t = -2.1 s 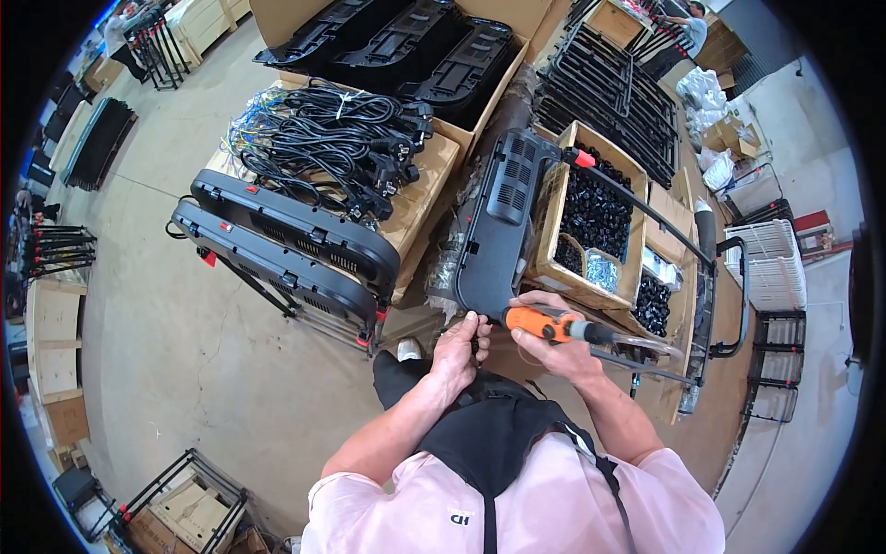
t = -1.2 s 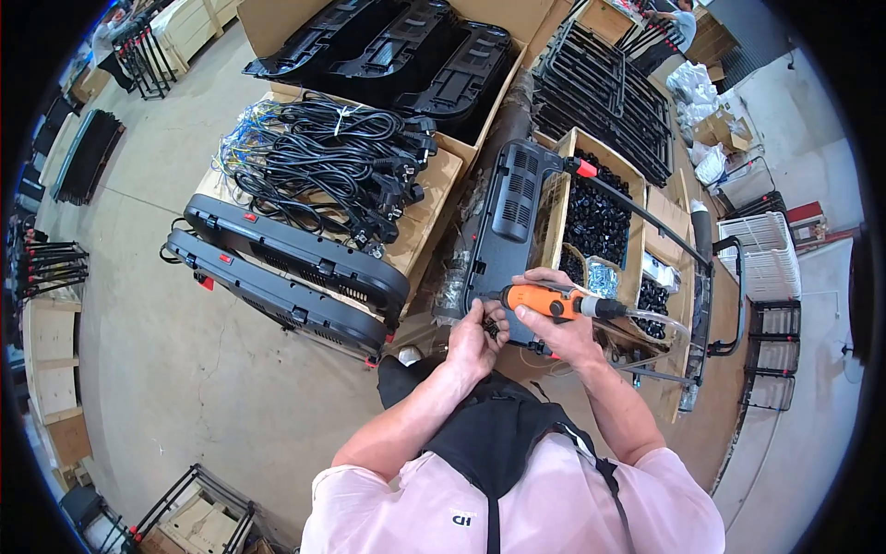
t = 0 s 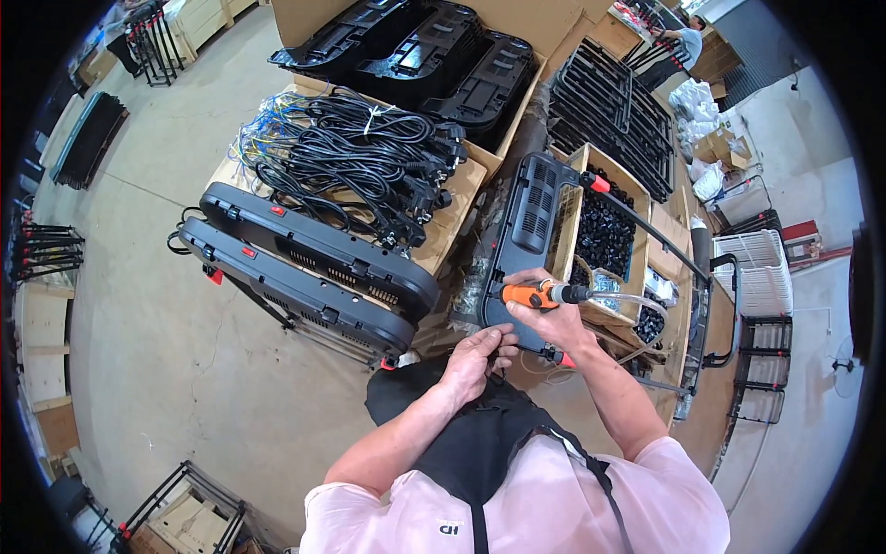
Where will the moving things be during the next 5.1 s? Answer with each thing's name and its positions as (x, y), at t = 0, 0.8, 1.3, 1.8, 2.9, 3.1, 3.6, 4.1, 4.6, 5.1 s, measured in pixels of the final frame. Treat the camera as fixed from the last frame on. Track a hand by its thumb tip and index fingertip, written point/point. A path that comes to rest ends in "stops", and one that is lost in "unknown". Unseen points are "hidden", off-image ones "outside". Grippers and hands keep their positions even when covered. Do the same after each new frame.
orange pneumatic screwdriver: (539, 294) (650, 257) (652, 187) (618, 166) (629, 163) (630, 160) (609, 143) (589, 138) (590, 139) (610, 144)
handful of small black screws: (494, 355) (563, 275) (583, 254) (578, 241) (562, 197) (562, 194) (570, 199) (567, 217) (561, 214) (541, 198)
left hand: (498, 330)/(511, 327) (557, 249)/(568, 253) (575, 232)/(587, 239) (578, 221)/(584, 225) (550, 177)/(559, 179) (551, 173)/(560, 176) (556, 180)/(572, 183) (560, 196)/(571, 200) (557, 193)/(562, 194) (528, 177)/(537, 177)
right hand: (513, 307)/(514, 281) (631, 265)/(633, 236) (636, 188)/(638, 169) (604, 169)/(603, 153) (613, 167)/(610, 149) (613, 164)/(611, 146) (593, 149)/(592, 131) (576, 148)/(574, 138) (575, 149)/(573, 138) (594, 152)/(587, 132)

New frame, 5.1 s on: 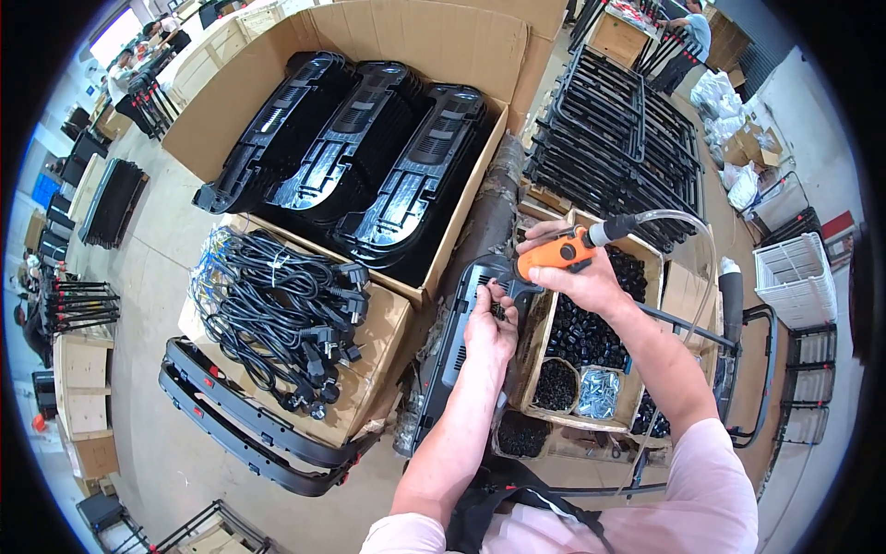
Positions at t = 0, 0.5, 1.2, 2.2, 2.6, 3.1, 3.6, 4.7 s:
orange pneumatic screwdriver: (565, 251) (550, 263) (511, 258) (495, 245) (558, 245) (699, 371) (671, 400) (620, 345)
handful of small black screws: (498, 310) (490, 311) (523, 362) (496, 430) (512, 444) hidden hidden hidden
left hand: (480, 286)/(494, 283) (471, 288)/(485, 282) (515, 344)/(530, 342) (498, 410)/(510, 409) (520, 426)/(527, 430) (559, 405)/(550, 405) (558, 345)/(559, 334) (550, 413)/(556, 409)
right hand: (535, 273)/(533, 234) (519, 292)/(515, 249) (483, 281)/(483, 248) (470, 276)/(477, 248) (533, 284)/(538, 245) (686, 374)/(693, 351) (661, 400)/(668, 381) (574, 384)/(576, 379)

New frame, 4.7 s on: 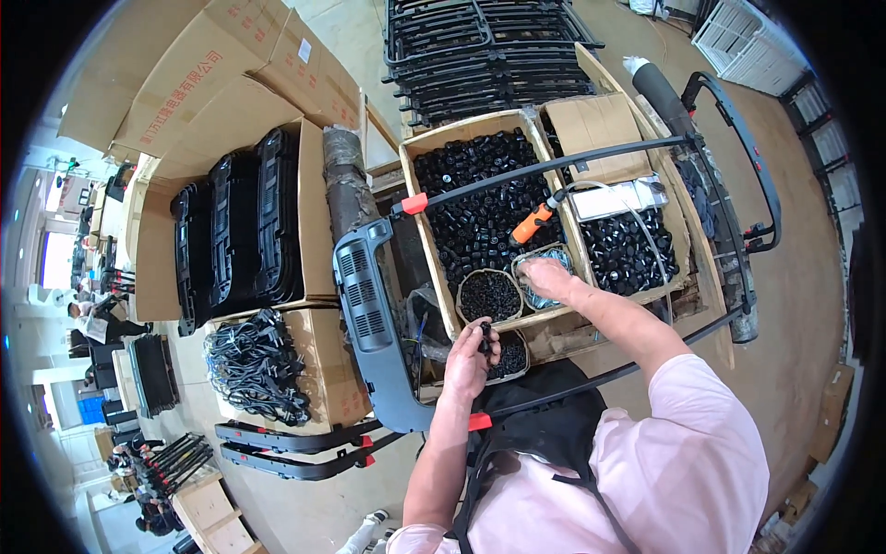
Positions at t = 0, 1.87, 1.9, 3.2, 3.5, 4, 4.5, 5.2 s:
small black plastic caps: (486, 338) (439, 370) (437, 372) (397, 398) (400, 375) (398, 357) (346, 281) hidden
left hand: (477, 328)/(488, 320) (434, 364)/(449, 362) (431, 366)/(446, 363) (387, 398)/(399, 384) (397, 378)/(409, 364) (395, 358)/(409, 352) (384, 353)/(411, 341) (405, 357)/(427, 346)
right hand: (524, 281)/(526, 275) (440, 373)/(433, 360) (438, 374)/(431, 362) (378, 361)/(372, 354) (381, 357)/(379, 352) (395, 363)/(387, 353) (352, 288)/(344, 277) (375, 277)/(371, 268)

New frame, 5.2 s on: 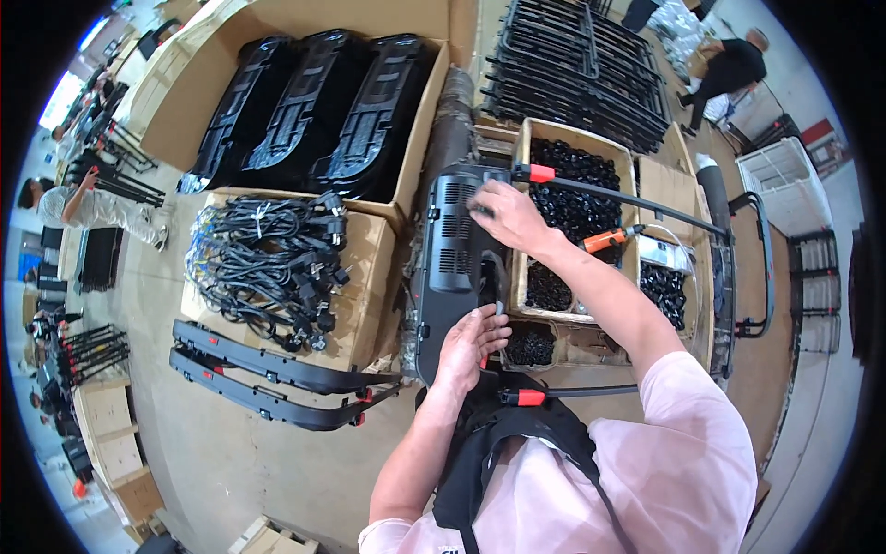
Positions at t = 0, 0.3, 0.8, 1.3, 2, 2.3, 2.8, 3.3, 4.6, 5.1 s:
orange pneumatic screwdriver: (606, 240) (606, 240) (606, 240) (606, 240) (606, 240) (606, 240) (584, 235) (587, 226) (560, 300) (556, 269)
handful of small black screws: hidden hidden hidden hidden (543, 286) (552, 300) (539, 322) (536, 325) (487, 304) (498, 291)
left hand: (478, 311)/(495, 309) (492, 318)/(506, 317) (509, 327)/(519, 326) (517, 308)/(526, 308) (526, 273)/(543, 275) (549, 283)/(559, 288) (533, 305)/(545, 304) (536, 309)/(547, 306) (480, 273)/(493, 274) (482, 269)/(505, 267)
right hand: (478, 218)/(478, 209) (542, 297)/(534, 293) (532, 302)/(515, 298) (526, 300)/(523, 298) (559, 291)/(554, 282) (592, 259)/(593, 250) (573, 232)/(588, 221) (567, 234)/(575, 216) (535, 303)/(549, 266) (531, 273)/(546, 237)

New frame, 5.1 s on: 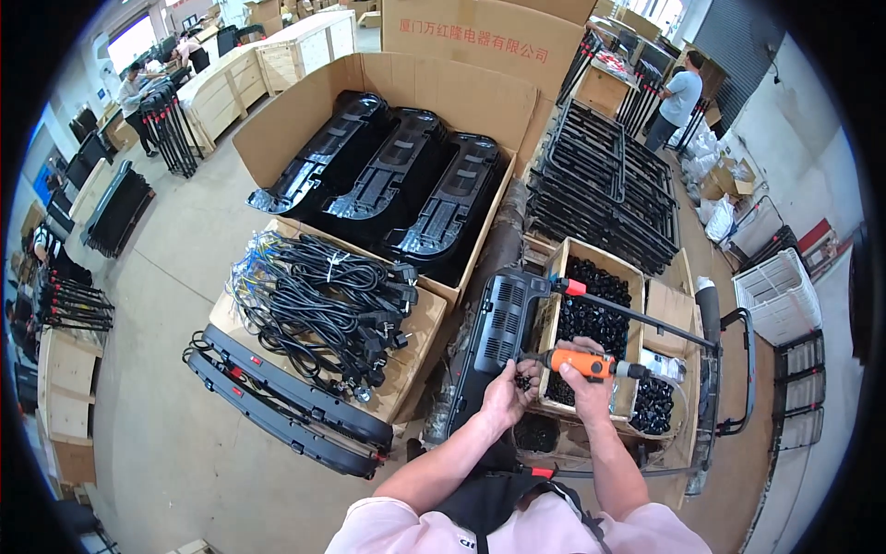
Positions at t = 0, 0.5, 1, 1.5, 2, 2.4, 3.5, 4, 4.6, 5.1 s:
orange pneumatic screwdriver: (586, 364) (547, 291) (537, 286) (522, 274) (526, 268) (555, 324) (532, 300) (526, 293) (562, 414) (533, 390)
handful of small black screws: (522, 381) (522, 387) (515, 386) (509, 382) (505, 366) (496, 352) (514, 393) (502, 412) (489, 424) (500, 448)
left hand: (512, 361)/(531, 362) (521, 368)/(533, 364) (517, 366)/(525, 367) (507, 359)/(518, 359) (496, 344)/(508, 343) (482, 333)/(495, 333) (510, 373)/(522, 373) (499, 389)/(512, 389) (478, 405)/(492, 402) (490, 431)/(503, 427)
right hand: (562, 367)/(576, 340) (524, 298)/(534, 273) (514, 294)/(523, 268) (501, 288)/(505, 266) (505, 286)/(511, 264) (532, 332)/(541, 303) (507, 311)/(516, 285) (505, 308)/(514, 286) (537, 424)/(543, 390) (510, 401)/(512, 368)

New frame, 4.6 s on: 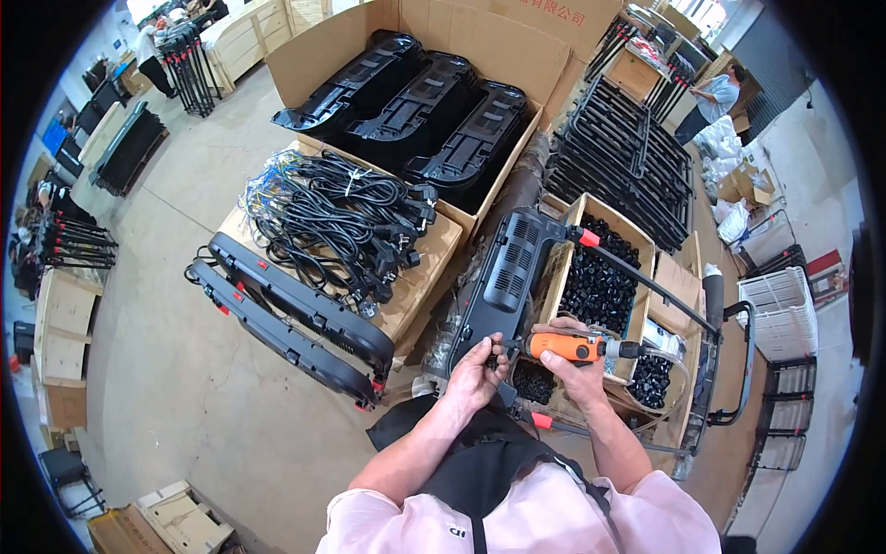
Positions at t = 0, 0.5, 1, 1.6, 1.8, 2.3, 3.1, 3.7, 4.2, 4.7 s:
orange pneumatic screwdriver: (572, 348) (542, 318) (520, 311) (533, 323) (544, 349) (536, 350) (501, 343) (612, 431) (571, 491) (590, 475)
handful of small black screws: (491, 360) (500, 387) (480, 391) (476, 376) (474, 369) (479, 367) (480, 374) (510, 364) (545, 331) (556, 306)
left hand: (483, 338)/(497, 337) (492, 367)/(505, 365) (478, 368)/(489, 364) (467, 351)/(481, 350) (463, 346)/(476, 343) (469, 345)/(480, 340) (475, 353)/(489, 350) (511, 345)/(519, 347) (550, 312)/(556, 315) (551, 283)/(567, 291)
right hand: (545, 355)/(553, 323) (519, 329)/(524, 297) (496, 324)/(501, 295) (503, 332)/(512, 301) (517, 359)/(525, 323) (510, 357)/(520, 324) (477, 352)/(479, 331) (594, 432)/(610, 410) (580, 488)/(574, 483) (595, 470)/(590, 464)

